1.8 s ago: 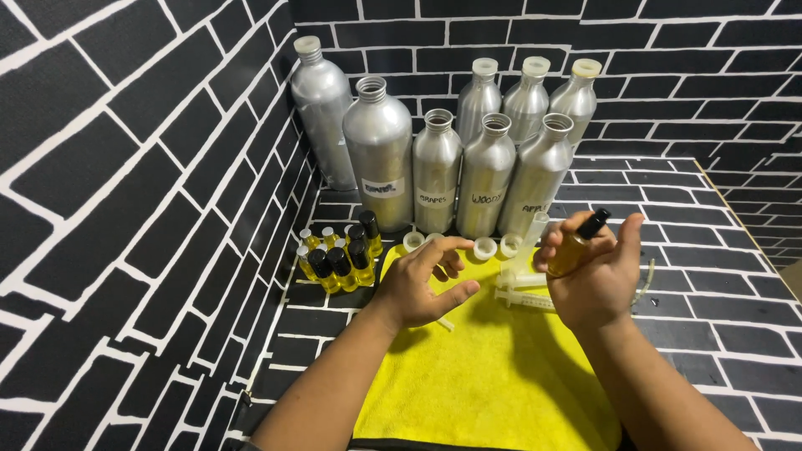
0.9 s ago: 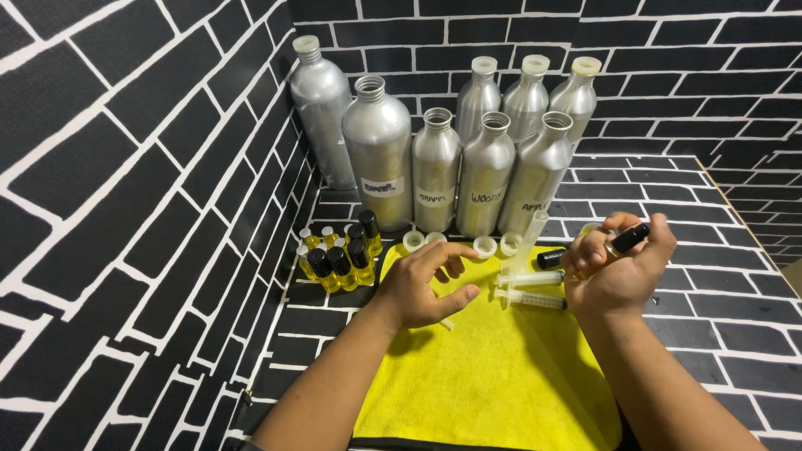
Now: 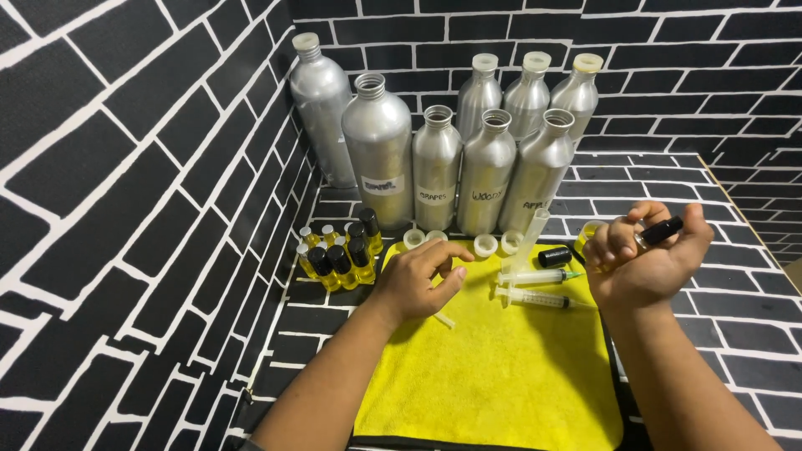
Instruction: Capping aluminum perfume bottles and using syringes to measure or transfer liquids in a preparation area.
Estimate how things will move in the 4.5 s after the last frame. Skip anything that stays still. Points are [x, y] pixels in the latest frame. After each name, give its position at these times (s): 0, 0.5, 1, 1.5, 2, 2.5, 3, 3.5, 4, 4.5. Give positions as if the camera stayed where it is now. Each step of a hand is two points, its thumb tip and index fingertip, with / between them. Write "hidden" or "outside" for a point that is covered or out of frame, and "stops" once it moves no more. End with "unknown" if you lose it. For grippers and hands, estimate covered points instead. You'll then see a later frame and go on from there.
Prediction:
small glass spray bottle of yellow perfume: [634, 242] [636, 245] [533, 291] [484, 313] [484, 308] [453, 266] [462, 277] [461, 272] [389, 251] [390, 261]
black spray bottle cap: [554, 257] [554, 257] [554, 257] [554, 257] [549, 259] [548, 252] [523, 272] [488, 268] [406, 233] [386, 245]
left hand: [460, 271]/[467, 260] [462, 272]/[467, 261] [459, 335]/[454, 316] [446, 328]/[446, 316] [484, 334]/[495, 292] [469, 276]/[467, 256] [473, 290]/[476, 269] [475, 289]/[467, 259] [366, 277]/[363, 214] [381, 276]/[382, 228]
right hand: [694, 208]/[635, 224] [687, 212]/[644, 219] [534, 265]/[513, 275] [483, 317]/[482, 293] [567, 269]/[549, 246] [554, 259]/[553, 249] [522, 289]/[510, 267] [489, 275]/[482, 259] [398, 245]/[401, 225] [401, 256]/[408, 224]

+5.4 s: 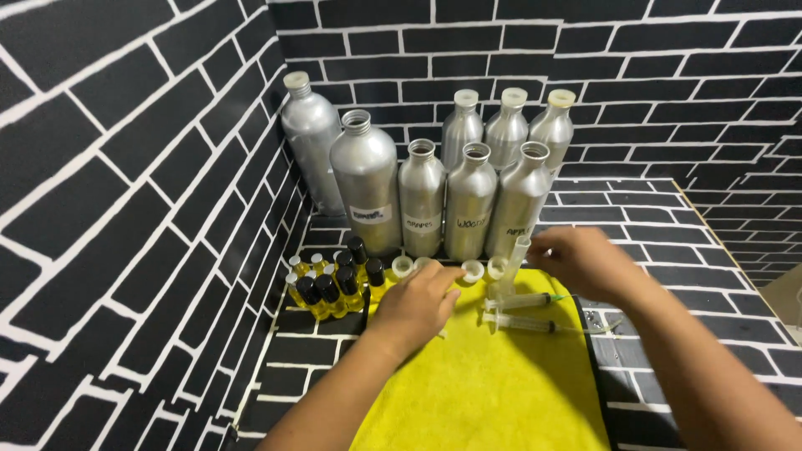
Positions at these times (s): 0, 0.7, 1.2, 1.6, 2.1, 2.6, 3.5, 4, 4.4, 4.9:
aluminum bottle labeled Apple: [518, 204] [518, 204] [518, 204] [530, 190] [529, 192] [528, 191] [527, 195] stops
white plastic bottle cap: [497, 267] [502, 267] [578, 153] [542, 139] [538, 141] stops
left hand: [457, 297]/[461, 276] [478, 271]/[486, 260] [509, 199]/[519, 171] [524, 193]/[523, 135] [538, 188]/[525, 133] [538, 188]/[523, 133] [536, 188]/[529, 140] [536, 186]/[524, 137] [536, 189]/[529, 135] [537, 187]/[522, 139]
right hand: [532, 262]/[525, 255] [514, 283]/[507, 270] [581, 167]/[573, 158] [534, 144]/[538, 122] [534, 148]/[530, 123] [542, 144]/[532, 130] [556, 143]/[529, 127] [558, 142]/[537, 127] [562, 139]/[541, 124] [545, 145]/[527, 131]

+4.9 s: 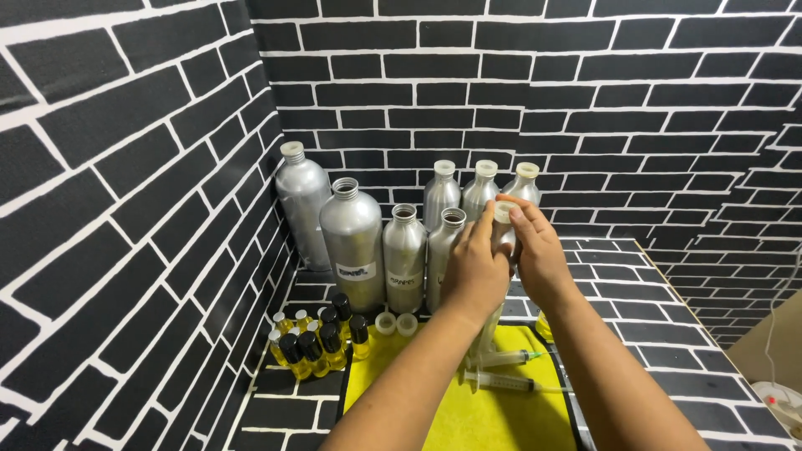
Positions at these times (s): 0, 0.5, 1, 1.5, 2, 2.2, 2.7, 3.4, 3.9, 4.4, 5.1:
aluminum bottle labeled Apple: [503, 256] [502, 255] [500, 255] [501, 257] [501, 256] [501, 258] [502, 259] [503, 262] [518, 261] [580, 219] [557, 216]
white plastic bottle cap: [505, 212] [507, 210] [504, 211] [505, 211] [504, 211] [503, 212] [504, 212] [505, 212] [522, 207] [590, 160] [573, 167]
left hand: [506, 248]/[491, 205] [508, 246]/[494, 211] [508, 249]/[495, 206] [505, 248]/[493, 204] [508, 247]/[492, 209] [505, 249]/[489, 207] [503, 249]/[488, 205] [508, 248]/[490, 206] [511, 236]/[509, 193] [586, 210]/[579, 151] [557, 166]/[547, 142]
right hand: [512, 211]/[496, 198] [510, 213]/[500, 197] [516, 209]/[495, 195] [503, 211]/[513, 202] [504, 210]/[513, 196] [510, 208]/[502, 199] [499, 213]/[510, 205] [505, 216]/[499, 205] [508, 218]/[508, 202] [574, 177]/[577, 157] [559, 175]/[564, 169]

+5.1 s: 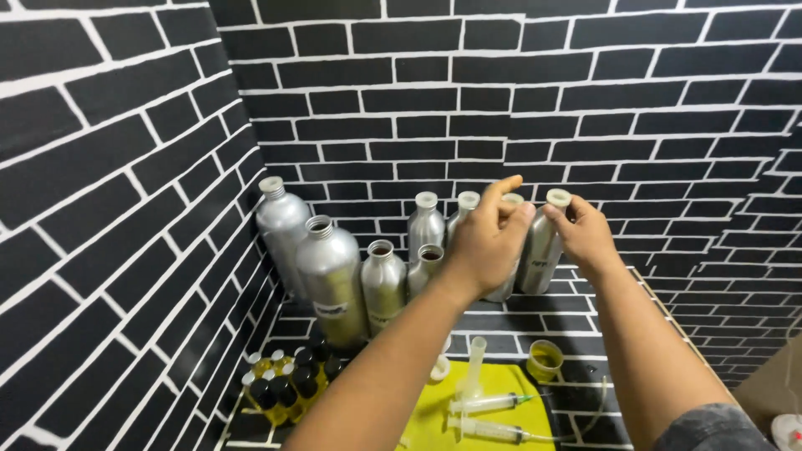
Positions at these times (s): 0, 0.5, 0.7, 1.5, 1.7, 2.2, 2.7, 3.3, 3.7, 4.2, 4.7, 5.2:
aluminum bottle labeled Apple: [541, 251] [515, 255] stops
white plastic bottle cap: [439, 368] [439, 368] [434, 368] [419, 248] [426, 246] stops
left hand: [527, 208]/[519, 180] [422, 364]/[430, 364] [430, 380]/[427, 373] [434, 264]/[422, 237] [434, 259]/[430, 233] [421, 258]/[408, 235] [425, 254]/[412, 248] [425, 254]/[415, 245] [419, 253]/[410, 239] [431, 256]/[412, 243] [425, 251]/[415, 247] [432, 259]/[418, 241]
right hand: [544, 206]/[550, 199] [549, 236]/[561, 214] [513, 308]/[506, 302] [433, 239]/[422, 228] [436, 238]/[423, 225] [433, 254]/[421, 227] [439, 248]/[424, 228] [434, 248]/[422, 231] [434, 245]/[421, 227] [441, 246]/[421, 234] [434, 245]/[416, 234] [434, 243]/[415, 231]

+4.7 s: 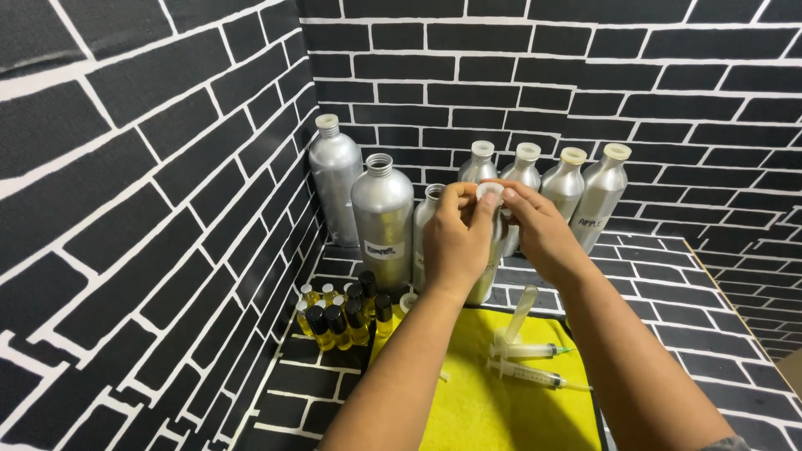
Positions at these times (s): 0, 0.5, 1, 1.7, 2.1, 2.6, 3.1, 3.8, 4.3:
aluminum bottle labeled Woody: [489, 256] [489, 256] [489, 256] [489, 256] [489, 256] [486, 254] [490, 256] [496, 256] [571, 253]
white plastic bottle cap: [489, 193] [491, 195] [491, 194] [491, 196] [492, 197] [490, 195] [492, 197] [503, 198] [597, 190]
left hand: [492, 196]/[477, 193] [498, 204]/[481, 187] [492, 201]/[479, 181] [493, 198]/[468, 187] [500, 204]/[479, 192] [476, 202]/[472, 183] [479, 206]/[481, 186] [496, 203]/[491, 189] [596, 197]/[589, 182]
right hand: [499, 191]/[478, 180] [499, 189]/[478, 177] [499, 202]/[478, 180] [502, 193]/[491, 172] [498, 195]/[479, 177] [486, 203]/[491, 189] [488, 203]/[494, 187] [500, 208]/[491, 188] [573, 206]/[578, 179]

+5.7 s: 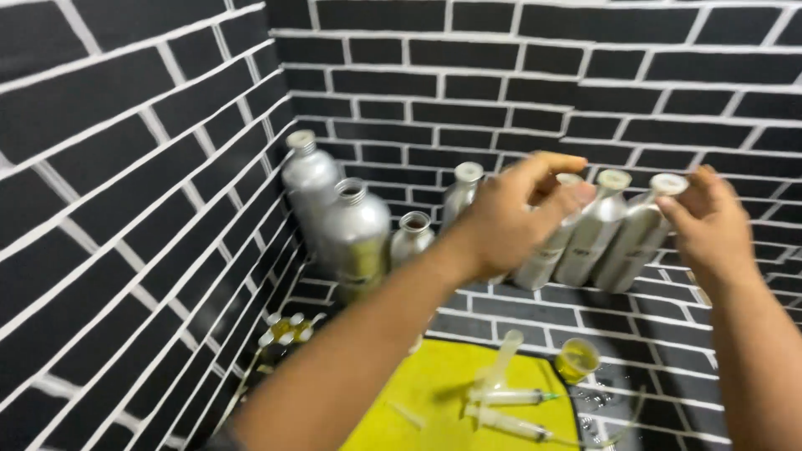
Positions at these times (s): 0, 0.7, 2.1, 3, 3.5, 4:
aluminum bottle labeled Woody: [635, 239] [609, 240] stops
white plastic bottle cap: [668, 184] [637, 183] stops
left hand: [587, 189]/[588, 168] [411, 357]/[412, 347] [395, 228]/[388, 196] [394, 239]/[389, 203] [396, 235]/[384, 203] [399, 242]/[385, 206]
right hand: [661, 200]/[688, 170] [461, 249]/[467, 223] [410, 213]/[404, 197] [395, 220]/[398, 203] [393, 226]/[416, 207] [391, 224]/[420, 208]

